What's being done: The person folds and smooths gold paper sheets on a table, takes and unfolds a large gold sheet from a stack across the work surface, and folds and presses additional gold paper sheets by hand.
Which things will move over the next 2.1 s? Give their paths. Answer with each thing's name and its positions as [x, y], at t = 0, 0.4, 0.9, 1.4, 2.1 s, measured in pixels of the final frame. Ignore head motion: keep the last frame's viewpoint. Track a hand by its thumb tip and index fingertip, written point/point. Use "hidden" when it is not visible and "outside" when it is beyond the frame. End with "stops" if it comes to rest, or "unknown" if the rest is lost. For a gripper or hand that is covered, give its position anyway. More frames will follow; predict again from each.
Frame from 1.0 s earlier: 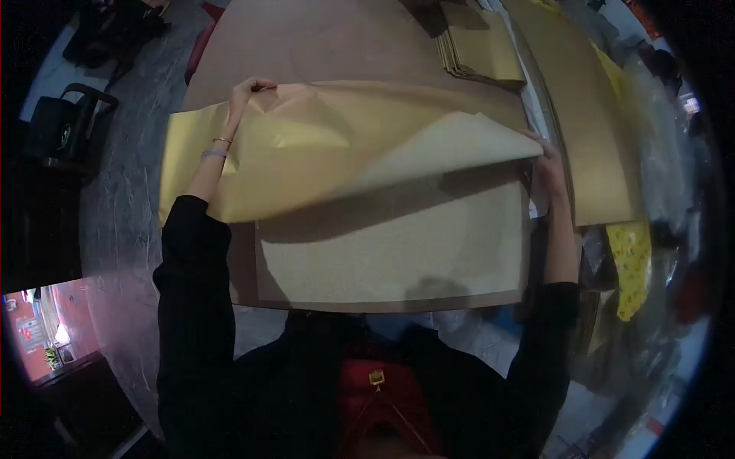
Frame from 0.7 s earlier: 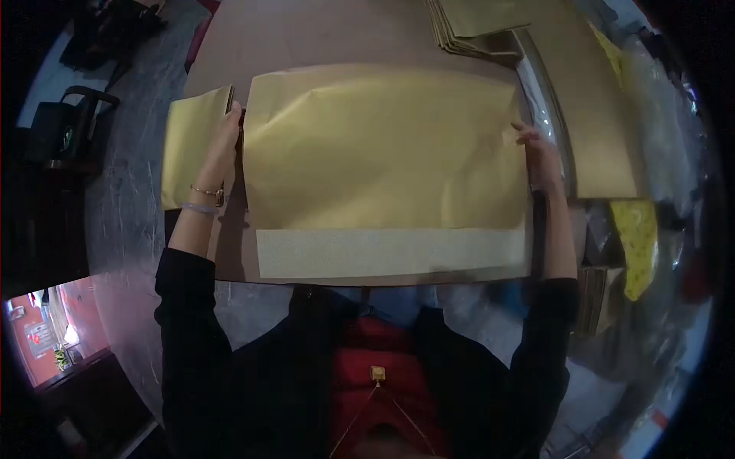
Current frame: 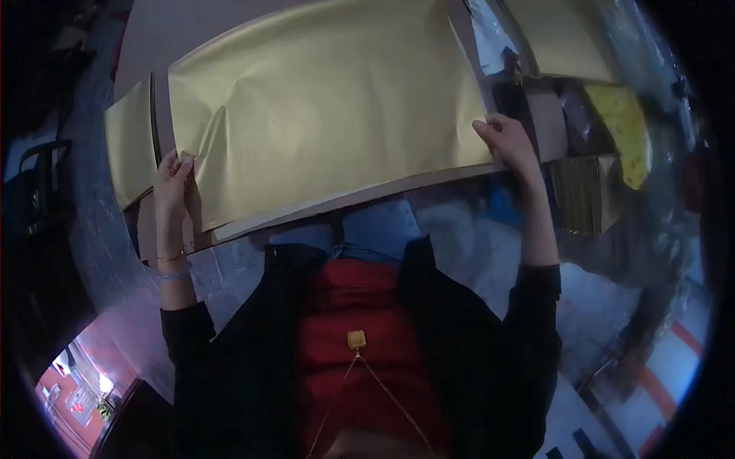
left hand: [189, 155]/[188, 145] [195, 160]/[189, 147] [197, 162]/[179, 145] [206, 166]/[196, 148] [208, 168]/[199, 149]
right hand: [478, 120]/[481, 122] [482, 116]/[488, 120] [486, 122]/[493, 104] stops

